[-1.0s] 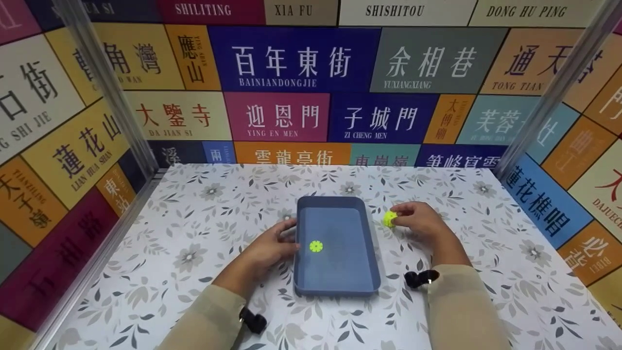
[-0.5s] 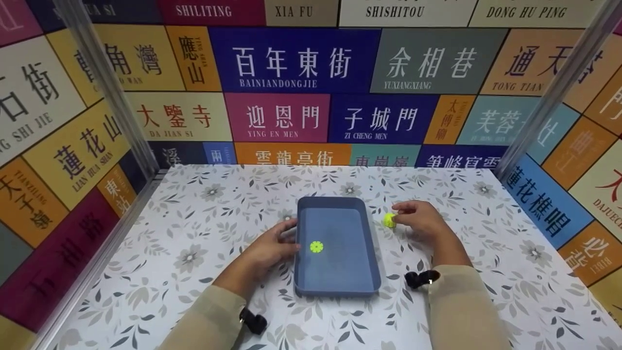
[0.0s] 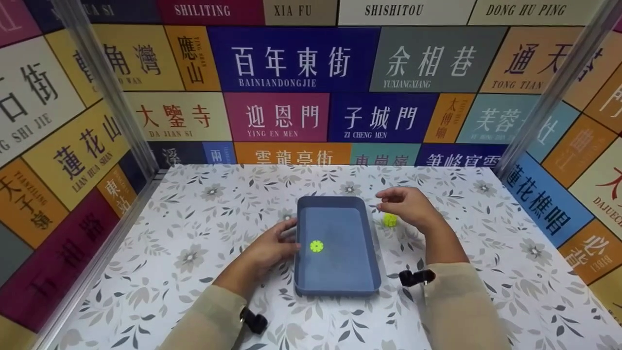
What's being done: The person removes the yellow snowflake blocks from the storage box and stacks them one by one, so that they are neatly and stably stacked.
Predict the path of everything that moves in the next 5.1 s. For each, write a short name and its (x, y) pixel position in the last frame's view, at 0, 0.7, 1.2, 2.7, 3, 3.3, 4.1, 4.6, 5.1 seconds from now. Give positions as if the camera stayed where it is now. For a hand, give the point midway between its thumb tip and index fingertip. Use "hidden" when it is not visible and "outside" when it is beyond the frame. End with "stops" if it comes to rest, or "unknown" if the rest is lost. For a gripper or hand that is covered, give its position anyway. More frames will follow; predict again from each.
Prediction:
yellow snowflake block: (317, 246) (317, 246) (317, 246) (318, 243) (317, 242) (317, 240) (323, 211) (360, 200) (384, 201)
right hand: (382, 198) (336, 203) (320, 221) (326, 240) (325, 239) (325, 237) (329, 207) (366, 195) (391, 195)

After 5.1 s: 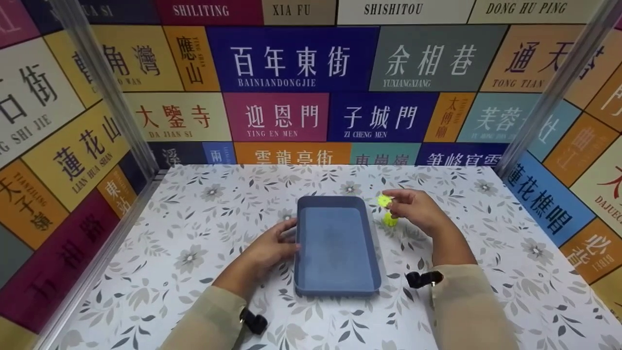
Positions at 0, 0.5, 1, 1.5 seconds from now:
yellow snowflake block: (384, 201) (392, 209) (392, 214) (391, 215)
right hand: (391, 195) (399, 203) (399, 209) (400, 208)

